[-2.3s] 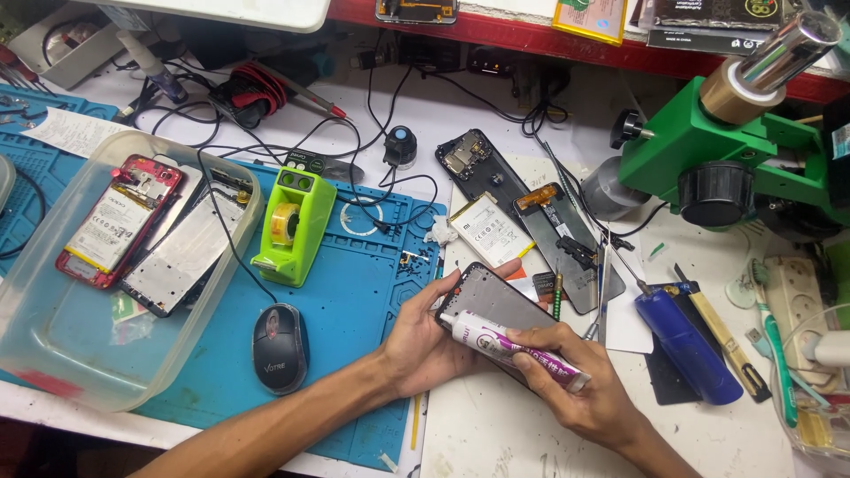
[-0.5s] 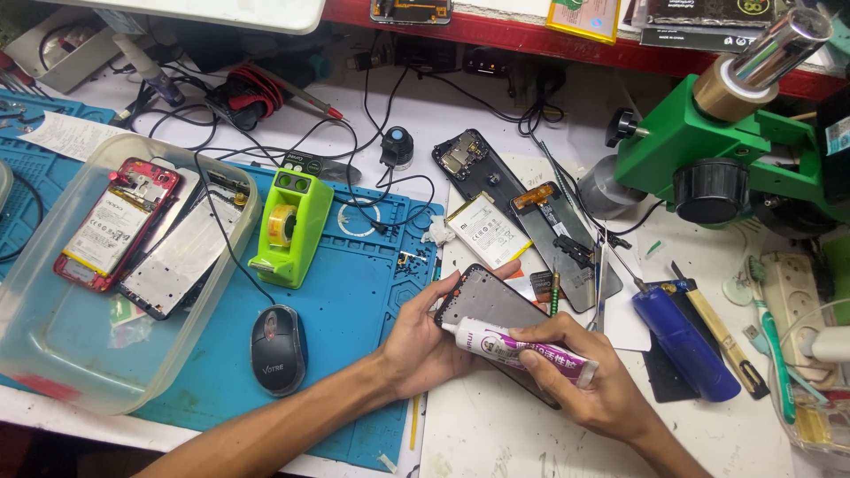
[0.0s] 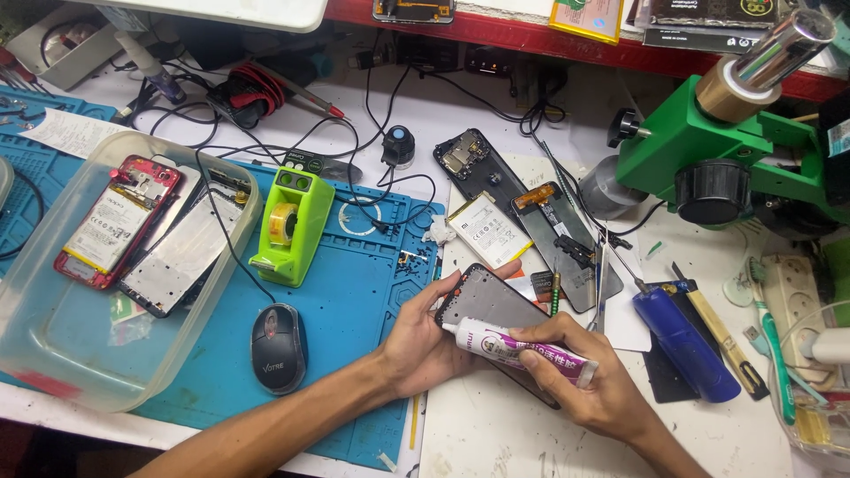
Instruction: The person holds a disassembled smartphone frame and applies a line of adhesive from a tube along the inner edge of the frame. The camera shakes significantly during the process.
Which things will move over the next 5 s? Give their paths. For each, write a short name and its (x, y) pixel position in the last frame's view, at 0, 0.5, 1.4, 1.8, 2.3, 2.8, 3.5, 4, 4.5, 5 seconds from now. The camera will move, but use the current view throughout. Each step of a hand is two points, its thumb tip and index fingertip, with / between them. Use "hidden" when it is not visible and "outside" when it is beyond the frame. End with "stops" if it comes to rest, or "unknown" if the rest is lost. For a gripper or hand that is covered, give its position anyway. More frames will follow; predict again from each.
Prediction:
black and silver smartphone frame: (510, 335) (509, 334) (507, 319) (510, 317) (506, 312) (507, 301) stops
white and purple adhesive tube: (523, 351) (521, 347) (592, 304) (675, 292) (633, 293) (617, 302) (562, 322) (538, 321) (517, 340) (518, 339)
left hand: (462, 273)/(522, 266) (461, 274)/(521, 267) (438, 257)/(501, 267) (433, 254)/(498, 263) (434, 251)/(495, 263) (427, 248)/(472, 263) (443, 267)/(496, 249) (445, 268)/(493, 252) (450, 271)/(498, 251) (451, 279)/(499, 254)
right hand: (528, 360)/(514, 340) (524, 360)/(512, 340) (596, 317)/(601, 294) (690, 308)/(698, 290) (635, 306)/(643, 285) (623, 319)/(630, 295) (572, 348)/(572, 312) (538, 344)/(540, 314) (518, 357)/(514, 327) (516, 355)/(514, 325)

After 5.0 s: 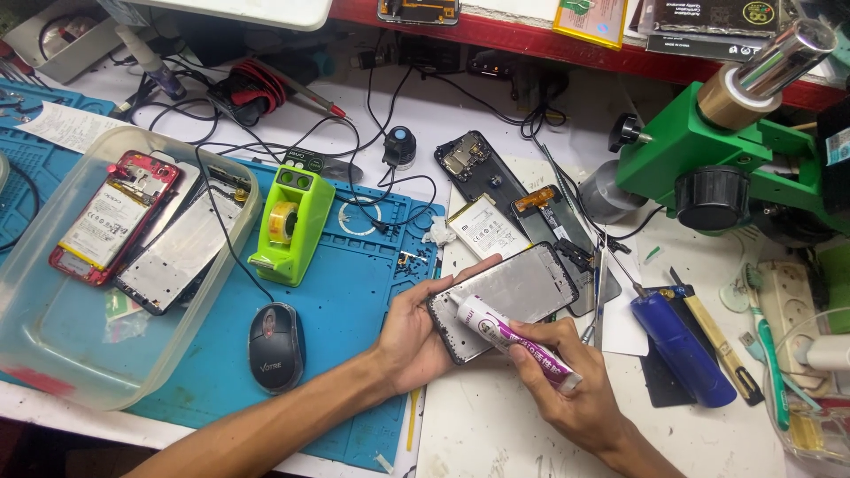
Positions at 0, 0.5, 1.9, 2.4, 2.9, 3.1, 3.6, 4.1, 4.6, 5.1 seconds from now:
black and silver smartphone frame: (502, 303) (504, 302) (506, 304) (506, 307) (508, 307) (508, 308) (510, 312) (511, 314) (513, 316) (519, 309)
white and purple adhesive tube: (518, 341) (515, 341) (552, 331) (515, 350) (510, 353) (508, 354) (509, 353) (510, 352) (513, 354) (543, 332)
left hand: (453, 279)/(501, 256) (452, 283)/(493, 281) (448, 283)/(490, 280) (453, 286)/(503, 280) (456, 286)/(504, 282) (458, 287)/(502, 279) (459, 288)/(510, 286) (459, 289)/(507, 291) (459, 291)/(511, 296) (448, 265)/(515, 282)
right hand: (516, 357)/(514, 328) (514, 357)/(513, 327) (553, 348)/(554, 326) (515, 362)/(515, 333) (508, 366)/(509, 336) (508, 368)/(508, 338) (511, 366)/(507, 335) (511, 368)/(506, 339) (514, 368)/(511, 342) (545, 350)/(544, 322)

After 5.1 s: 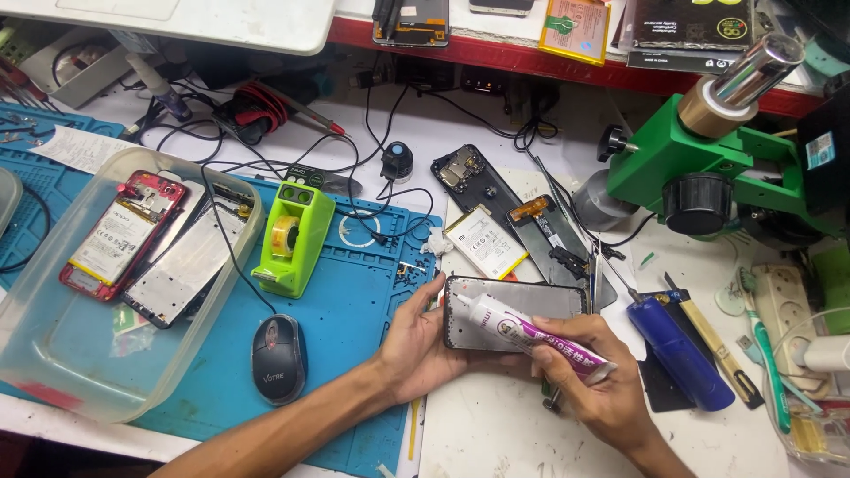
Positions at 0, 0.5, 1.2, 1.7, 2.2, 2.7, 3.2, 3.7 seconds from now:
black and silver smartphone frame: (515, 316) (516, 321) (518, 325) (520, 329) stops

